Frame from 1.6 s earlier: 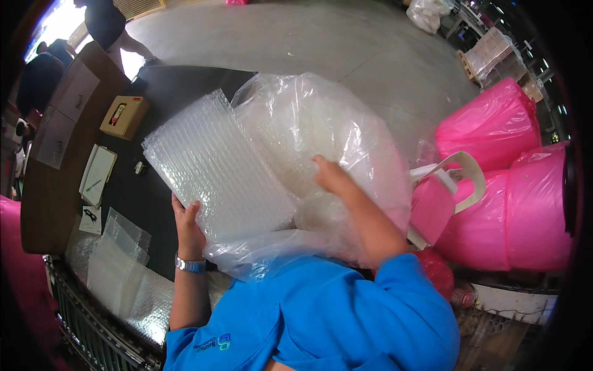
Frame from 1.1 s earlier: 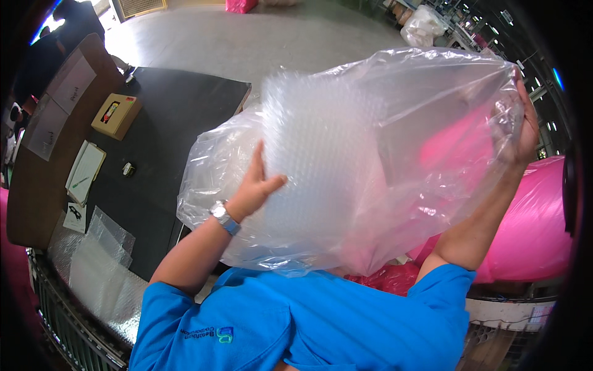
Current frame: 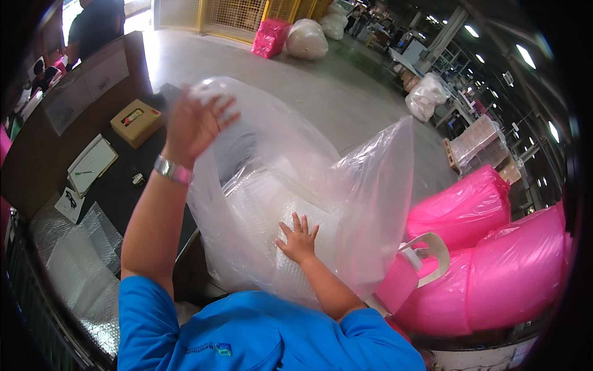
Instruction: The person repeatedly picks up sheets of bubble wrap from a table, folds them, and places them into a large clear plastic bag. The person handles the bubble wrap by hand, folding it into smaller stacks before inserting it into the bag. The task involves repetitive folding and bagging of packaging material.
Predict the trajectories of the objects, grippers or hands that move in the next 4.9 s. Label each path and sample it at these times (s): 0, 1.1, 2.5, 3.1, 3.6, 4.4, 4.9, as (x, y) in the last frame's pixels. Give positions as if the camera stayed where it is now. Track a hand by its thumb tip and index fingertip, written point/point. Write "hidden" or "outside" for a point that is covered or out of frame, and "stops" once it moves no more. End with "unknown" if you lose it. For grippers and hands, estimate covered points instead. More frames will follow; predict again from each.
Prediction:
stack of bubble wrap sheets: (85, 260) (85, 260) (82, 278) (80, 280) (81, 280) (113, 253) (104, 239)
large clear plastic bag: (301, 204) (265, 165) stops
left hand: (188, 86)/(212, 88) (140, 327)/(140, 324) (78, 299)/(74, 298) (77, 301)/(73, 300) (74, 291)/(68, 292) (103, 264)/(105, 262) (99, 253)/(98, 249)
right hand: (276, 241)/(282, 223) (127, 241)/(135, 237) (86, 249)/(90, 253) (87, 252)/(94, 254) (79, 263)/(85, 259) (108, 256)/(112, 244) (100, 229)/(94, 230)

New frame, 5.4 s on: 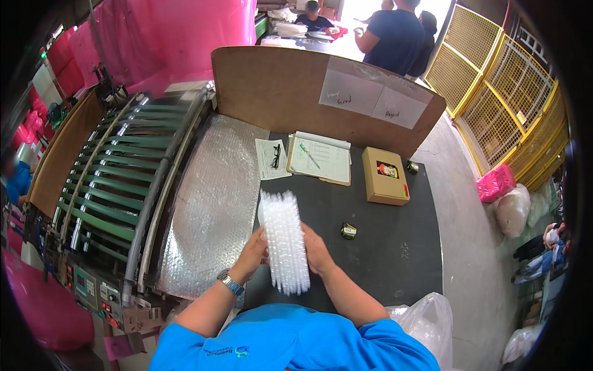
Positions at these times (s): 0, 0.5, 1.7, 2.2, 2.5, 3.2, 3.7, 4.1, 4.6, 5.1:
stack of bubble wrap sheets: (284, 243) (286, 232) (291, 234) (296, 223) (304, 233) (272, 264) (318, 233) (286, 245) (405, 266) (390, 332)
left hand: (268, 238)/(268, 226) (278, 257)/(269, 218) (296, 264)/(288, 246) (268, 265)/(258, 231) (264, 285)/(247, 240) (231, 235)/(232, 245) (210, 237)/(217, 247) (228, 263)/(225, 265) (254, 252)/(258, 254) (361, 309)/(345, 306)
right hand: (300, 234)/(291, 223) (311, 230)/(300, 220) (288, 250)/(311, 221) (326, 255)/(333, 220) (336, 263)/(325, 241) (305, 303)/(312, 263) (341, 275)/(345, 247) (322, 279)/(351, 246) (398, 314)/(438, 290) outside/(417, 334)

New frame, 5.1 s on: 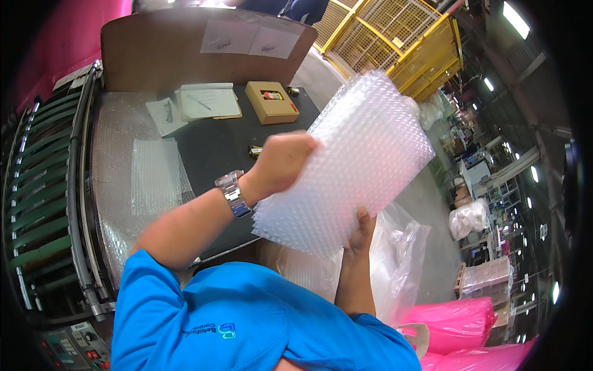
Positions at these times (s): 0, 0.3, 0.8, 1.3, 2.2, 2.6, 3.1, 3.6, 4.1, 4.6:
stack of bubble wrap sheets: (345, 167) (363, 191) (368, 210) (371, 222) (372, 217) (370, 217) (374, 218) (376, 220) (370, 218) (367, 217)
left hand: (316, 134)/(299, 151) (361, 149)/(337, 155) (374, 157)/(359, 170) (364, 177)/(356, 193) (350, 191)/(347, 200) (345, 178)/(340, 193) (338, 216)/(330, 228) (340, 225)/(329, 237) (329, 201)/(329, 215) (326, 205)/(323, 218)
right hand: (363, 212)/(365, 183) (379, 229)/(376, 204) (387, 246)/(385, 222) (389, 250)/(384, 230) (390, 245)/(373, 234) (388, 248)/(375, 233) (383, 247)/(372, 233) stops

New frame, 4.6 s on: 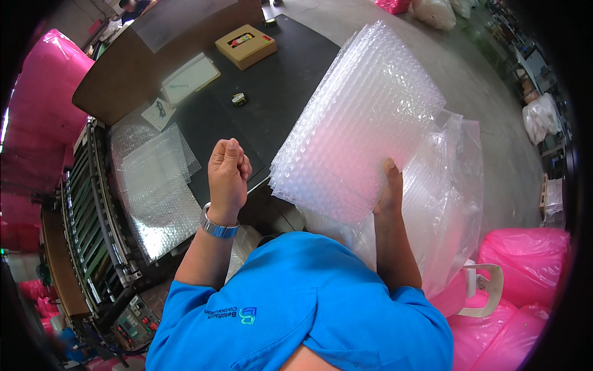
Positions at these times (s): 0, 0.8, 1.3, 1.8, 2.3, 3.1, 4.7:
stack of bubble wrap sheets: (357, 125) (356, 129) (339, 136) (305, 150) (270, 141) (266, 148) (264, 154)
left hand: (229, 139)/(240, 154) (268, 157)/(267, 167) (245, 109)/(254, 130) (247, 156)/(268, 138) (225, 158)/(254, 148) (218, 174)/(250, 159) (224, 187)/(244, 165)
right hand: (388, 164)/(383, 144) (386, 180)/(390, 147) (373, 194)/(375, 151) (338, 176)/(361, 136) (363, 131)/(339, 105) (341, 51)/(339, 72) (314, 34)/(309, 48)

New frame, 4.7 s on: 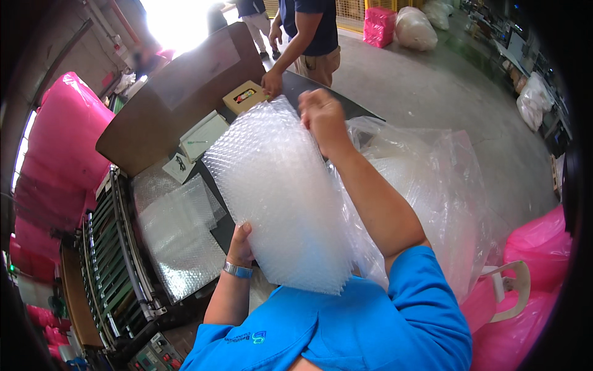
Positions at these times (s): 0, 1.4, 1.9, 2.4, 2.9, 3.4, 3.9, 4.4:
stack of bubble wrap sheets: (278, 195) (235, 202) (237, 203) (226, 192) (229, 189) (228, 188) (256, 181) (353, 167)
large clear plastic bag: (417, 206) (417, 206) (417, 206) (417, 206) (417, 206) (417, 206) (417, 206) (433, 223)
left hand: (246, 226)/(262, 209) (208, 224)/(228, 210) (208, 228)/(230, 211) (210, 234)/(224, 213) (212, 231)/(221, 211) (214, 224)/(219, 211) (236, 207)/(245, 198) (327, 180)/(332, 170)
right hand: (304, 90)/(303, 102) (325, 177)/(320, 175) (314, 179)/(308, 173) (293, 182)/(295, 183) (328, 163)/(323, 165) (343, 181)/(337, 189) (410, 233)/(422, 208) (487, 232)/(504, 217)

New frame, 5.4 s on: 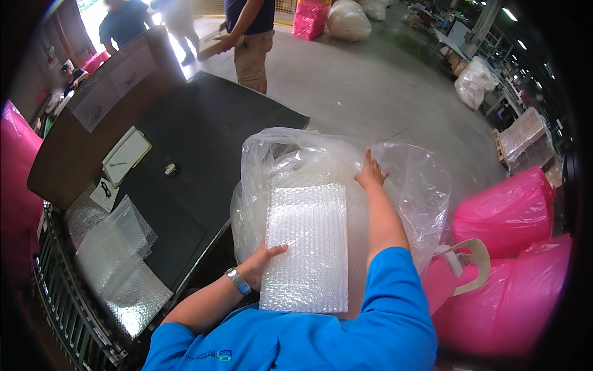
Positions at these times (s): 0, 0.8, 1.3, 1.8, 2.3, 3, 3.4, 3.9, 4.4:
stack of bubble wrap sheets: (306, 249) (383, 197) (368, 230) (365, 230) hidden hidden hidden hidden hidden
large clear plastic bag: (343, 209) (378, 188) (346, 194) (293, 242) (278, 239) (269, 230) (258, 237) stops
left hand: (288, 246)/(287, 238) (362, 167)/(368, 181) (389, 215)/(386, 182) (371, 230)/(382, 202) (291, 254)/(289, 225) (222, 277)/(221, 266) (194, 283)/(194, 275) (183, 285)/(186, 287) (153, 290)/(160, 298)
right hand: (358, 174)/(367, 150) (506, 112)/(501, 90) (482, 122)/(473, 104) (419, 161)/(414, 156) (282, 216)/(264, 194) (267, 227)/(262, 210) (268, 231)/(269, 216) (197, 232)/(204, 228) (155, 231)/(161, 231)

